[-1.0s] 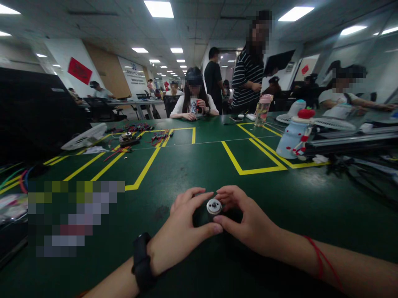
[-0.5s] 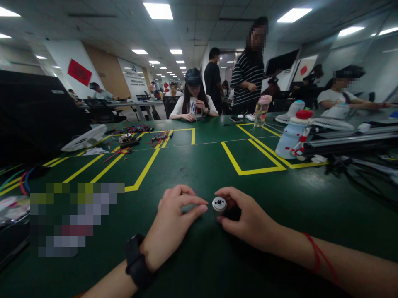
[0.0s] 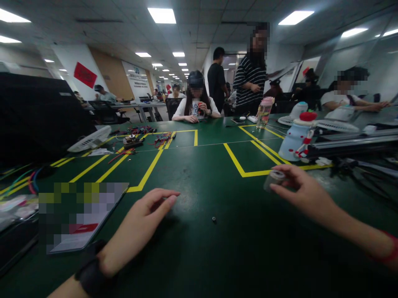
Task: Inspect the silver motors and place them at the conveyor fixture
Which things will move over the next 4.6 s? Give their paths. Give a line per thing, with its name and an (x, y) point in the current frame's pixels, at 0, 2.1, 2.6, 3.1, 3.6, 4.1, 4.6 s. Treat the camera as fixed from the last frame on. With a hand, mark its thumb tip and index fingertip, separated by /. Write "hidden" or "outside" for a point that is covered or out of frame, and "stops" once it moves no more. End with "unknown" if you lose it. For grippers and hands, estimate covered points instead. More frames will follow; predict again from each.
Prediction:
silver cylindrical motor: (274, 180) (336, 178) (336, 175) (325, 166) (223, 220) (209, 199) (215, 209)
small dark metal gear: (214, 219) hidden hidden hidden hidden hidden (217, 205)
left hand: (176, 199)/(180, 194) (154, 205)/(157, 202) (154, 205)/(157, 202) (163, 205)/(165, 201) (216, 227)/(227, 210) (211, 210)/(206, 197) (222, 224)/(220, 213)
right hand: (273, 186)/(273, 171) (334, 180)/(344, 167) (334, 175)/(344, 163) (318, 168)/(324, 155) (226, 202)/(211, 215) (231, 198)/(216, 199) (222, 217)/(217, 205)

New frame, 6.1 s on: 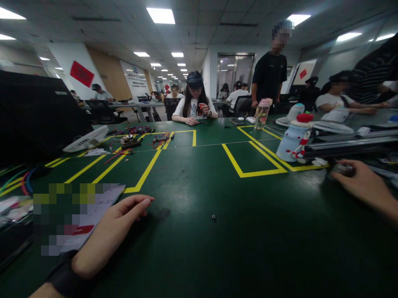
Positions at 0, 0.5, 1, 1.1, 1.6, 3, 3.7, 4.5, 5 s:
silver cylindrical motor: (339, 172) (335, 175) (335, 175) (335, 175) (335, 175) (335, 175) (335, 175) (339, 175) (240, 193)
left hand: (151, 201)/(153, 201) (153, 204)/(155, 203) (155, 205)/(157, 205) (154, 206)/(156, 205) (152, 207)/(155, 206) (152, 208)/(155, 206) (151, 209)/(154, 205) (151, 209)/(154, 206) (210, 212)/(210, 188)
right hand: (331, 171)/(337, 163) (224, 220)/(216, 207) (323, 157)/(327, 156) (334, 163)/(338, 163) (339, 162)/(347, 166) (335, 164)/(345, 164) (342, 166)/(348, 169) (331, 176)/(345, 167) (245, 185)/(235, 184)

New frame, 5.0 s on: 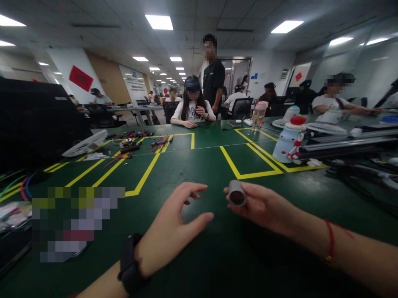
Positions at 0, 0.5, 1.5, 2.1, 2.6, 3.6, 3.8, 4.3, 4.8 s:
silver cylindrical motor: (236, 194) (212, 214) (214, 211) (235, 196) (271, 188) (326, 176) stops
small dark metal gear: hidden hidden (213, 206) (209, 221) (209, 221) hidden hidden hidden hidden
left hand: (208, 212)/(208, 189) (211, 223)/(214, 208) (210, 201)/(214, 204) (199, 209)/(202, 205) (159, 207)/(163, 206) (161, 211)/(165, 212) stops
right hand: (241, 186)/(232, 185) (228, 205)/(214, 209) (215, 225)/(211, 198) (237, 201)/(236, 186) (312, 171)/(317, 158) (331, 168)/(336, 168) (333, 165)/(340, 165) (330, 163)/(337, 165) (330, 163)/(334, 165)

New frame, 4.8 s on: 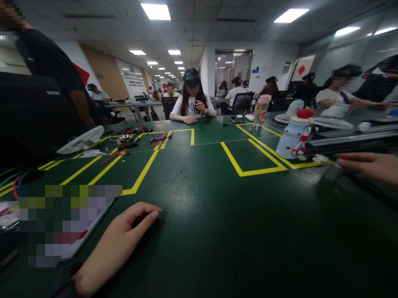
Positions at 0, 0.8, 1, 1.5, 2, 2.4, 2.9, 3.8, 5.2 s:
silver cylindrical motor: (333, 172) (334, 172) (322, 164) (221, 224) (214, 213) (215, 215) (222, 212) hidden (334, 170)
small dark metal gear: hidden hidden hidden hidden (221, 208) (214, 211) (213, 215) (212, 223) hidden
left hand: (159, 212)/(161, 213) (157, 213)/(162, 214) (163, 215)/(167, 215) (220, 230)/(225, 216) (221, 222)/(220, 209) (214, 223)/(219, 206) (210, 217)/(210, 217) (158, 208)/(162, 208) (159, 212)/(163, 213)
right hand: (339, 159)/(342, 161) (328, 171)/(343, 166) (316, 164)/(325, 159) (224, 207)/(211, 219) (224, 222)/(221, 210) (220, 231)/(218, 196) (222, 227)/(219, 202) (313, 164)/(331, 150) (343, 158)/(349, 161)

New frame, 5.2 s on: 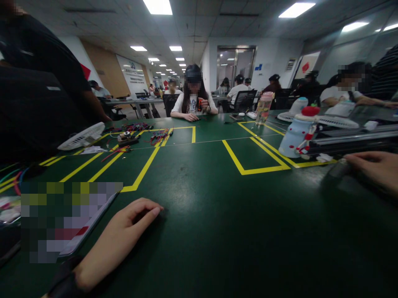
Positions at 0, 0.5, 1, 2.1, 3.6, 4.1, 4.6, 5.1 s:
silver cylindrical motor: (338, 170) (338, 170) (338, 170) (207, 210) (225, 210) (303, 170) (352, 170) (352, 170)
left hand: (160, 210)/(164, 210) (160, 210)/(164, 210) (160, 210)/(164, 212) (215, 218)/(210, 204) (212, 208)/(214, 208) (167, 204)/(171, 202) (160, 205)/(162, 208) (161, 209)/(165, 214)
right hand: (348, 157)/(354, 160) (348, 159)/(354, 162) (334, 169)/(349, 163) (230, 212)/(223, 203) (224, 223)/(217, 200) (298, 171)/(300, 160) (271, 191)/(267, 177) (299, 158)/(295, 157)

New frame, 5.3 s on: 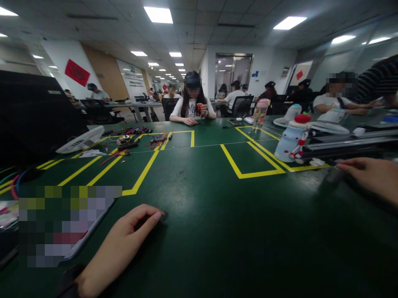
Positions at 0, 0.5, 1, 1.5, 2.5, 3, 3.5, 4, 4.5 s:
silver cylindrical motor: (333, 175) (333, 175) (333, 175) (337, 174) (216, 209) (215, 211) (217, 214) (222, 212) (318, 171)
small dark metal gear: hidden hidden hidden hidden hidden (215, 204) (217, 208) (214, 215) (212, 221)
left hand: (161, 214)/(165, 218) (161, 214)/(164, 218) (160, 216)/(163, 219) (160, 216)/(164, 218) (209, 223)/(211, 207) (219, 225)/(220, 215) (216, 208)/(220, 209) (213, 223)/(217, 217) (155, 206)/(157, 203)
right hand: (341, 165)/(343, 165) (341, 165)/(344, 166) (339, 167)/(342, 165) (323, 170)/(335, 163) (232, 207)/(221, 203) (226, 217)/(213, 203) (218, 230)/(216, 199) (223, 227)/(216, 204) (309, 169)/(313, 160)

